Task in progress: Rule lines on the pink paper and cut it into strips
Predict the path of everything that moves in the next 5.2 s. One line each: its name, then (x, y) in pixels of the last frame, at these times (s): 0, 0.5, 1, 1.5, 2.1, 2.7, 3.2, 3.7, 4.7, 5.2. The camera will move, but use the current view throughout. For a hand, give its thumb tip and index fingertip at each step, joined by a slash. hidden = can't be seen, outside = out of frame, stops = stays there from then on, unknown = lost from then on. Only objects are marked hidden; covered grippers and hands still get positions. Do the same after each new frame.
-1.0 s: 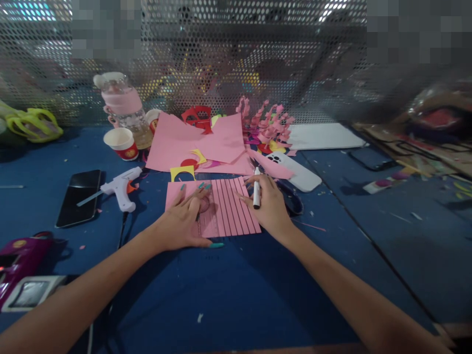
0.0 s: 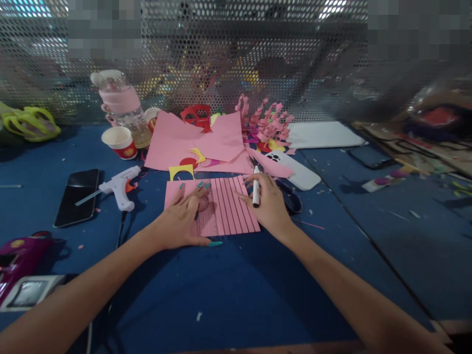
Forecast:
white marker with black end: (256, 189) (256, 188) (256, 188) (256, 188) (257, 188) (256, 188) (277, 187) (279, 173) (245, 166) (247, 166)
right hand: (240, 188)/(247, 185) (240, 187)/(247, 186) (241, 188)/(248, 185) (239, 187)/(248, 185) (239, 188)/(247, 186) (240, 188)/(248, 185) (260, 174)/(263, 184) (261, 155)/(268, 168) (232, 152)/(229, 166) (237, 155)/(236, 168)

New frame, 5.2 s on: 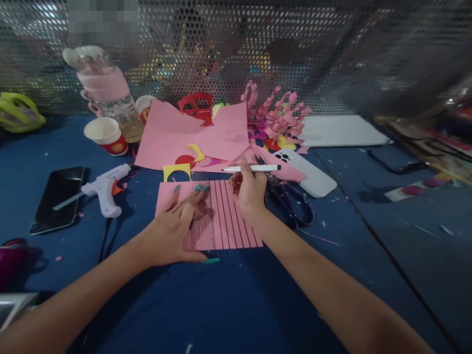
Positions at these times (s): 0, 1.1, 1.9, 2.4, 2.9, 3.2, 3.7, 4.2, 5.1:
white marker with black end: (252, 168) (254, 168) (254, 168) (239, 170) (231, 173) (228, 175) (225, 186) (231, 218) (259, 244)
left hand: (210, 264)/(209, 209) (211, 265)/(208, 210) (211, 265)/(208, 211) (212, 264)/(204, 218) (212, 264)/(203, 221) (213, 265)/(202, 222) (212, 265)/(205, 214) (210, 260)/(206, 211) (210, 261)/(207, 207)
right hand: (241, 155)/(238, 170) (242, 158)/(237, 168) (242, 158)/(239, 169) (221, 161)/(227, 175) (214, 167)/(220, 179) (212, 170)/(219, 181) (205, 180)/(217, 191) (207, 211)/(223, 225) (231, 229)/(238, 242)

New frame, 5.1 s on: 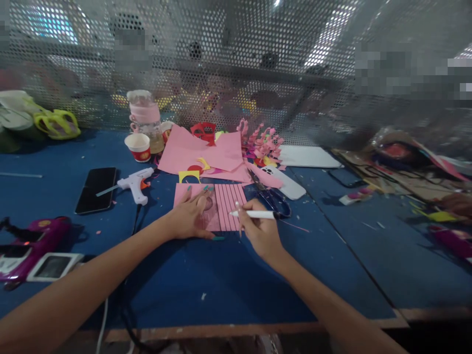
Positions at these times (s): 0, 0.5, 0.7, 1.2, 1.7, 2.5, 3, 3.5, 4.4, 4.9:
white marker with black end: (254, 214) (252, 190) (253, 190) (256, 188) stops
right hand: (236, 204)/(240, 217) (244, 184)/(241, 184) (238, 189)/(244, 184) (241, 190)/(247, 181) (240, 190)/(245, 182) (240, 188)/(245, 182) (241, 188)/(245, 182) (241, 188)/(245, 182) (244, 189)/(246, 182) (247, 188)/(248, 181)

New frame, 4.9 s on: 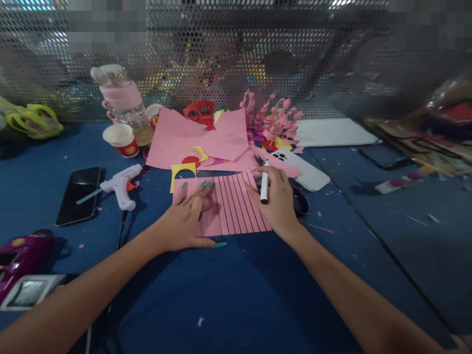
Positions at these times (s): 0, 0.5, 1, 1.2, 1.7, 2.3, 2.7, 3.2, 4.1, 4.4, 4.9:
white marker with black end: (265, 185) (266, 184) (269, 182) (276, 183) (282, 185) (281, 184) (282, 184) (246, 171) (228, 170) (227, 174) (234, 195)
right hand: (251, 183)/(252, 175) (252, 183)/(255, 172) (254, 178)/(258, 169) (260, 173)/(264, 167) (270, 168)/(270, 169) (269, 168)/(269, 169) (265, 168)/(262, 171) (226, 162)/(234, 174) (210, 165)/(219, 175) (210, 168)/(220, 178) (215, 188)/(227, 201)

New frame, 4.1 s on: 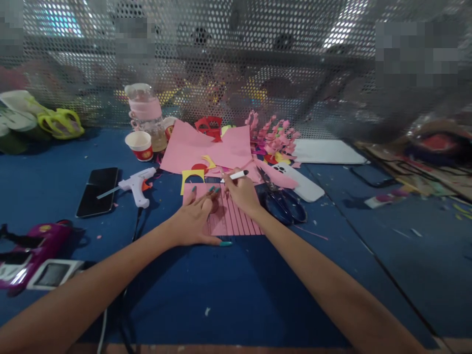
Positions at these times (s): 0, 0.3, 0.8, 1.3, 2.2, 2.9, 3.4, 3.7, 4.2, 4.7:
white marker with black end: (235, 176) (234, 179) (241, 198) (253, 234) (263, 190) (278, 189) (273, 191) stops
left hand: (226, 247)/(218, 210) (227, 247)/(218, 211) (226, 245)/(218, 210) (224, 246)/(221, 201) (225, 246)/(219, 205) (223, 243)/(218, 205) (222, 244)/(220, 198) (223, 246)/(221, 199) stops
right hand: (220, 171)/(227, 180) (219, 174)/(228, 183) (224, 191)/(234, 204) (231, 223)/(243, 239) (253, 188)/(252, 186) (252, 190)/(266, 181) (254, 192)/(264, 185) (254, 191)/(262, 187) stops

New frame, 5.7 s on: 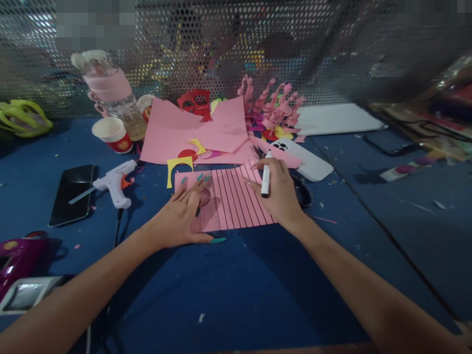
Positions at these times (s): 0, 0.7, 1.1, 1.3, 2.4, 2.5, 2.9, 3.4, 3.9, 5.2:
white marker with black end: (265, 177) (265, 177) (265, 178) (266, 177) (280, 174) (280, 174) (281, 177) (279, 169) (228, 164) (240, 215)
left hand: (218, 243)/(213, 194) (217, 244)/(212, 196) (218, 244)/(210, 202) (217, 244)/(210, 201) (215, 243)/(210, 195) (216, 244)/(210, 197) (217, 244)/(211, 200) (217, 245)/(211, 198) (217, 246)/(207, 207) (217, 241)/(208, 201)
right hand: (250, 177)/(255, 170) (250, 176)/(254, 170) (251, 177)/(254, 171) (249, 175)/(254, 170) (264, 165)/(270, 162) (263, 166)/(268, 163) (262, 164)/(266, 164) (251, 158)/(257, 168) (207, 158)/(219, 168) (209, 207)/(232, 217)

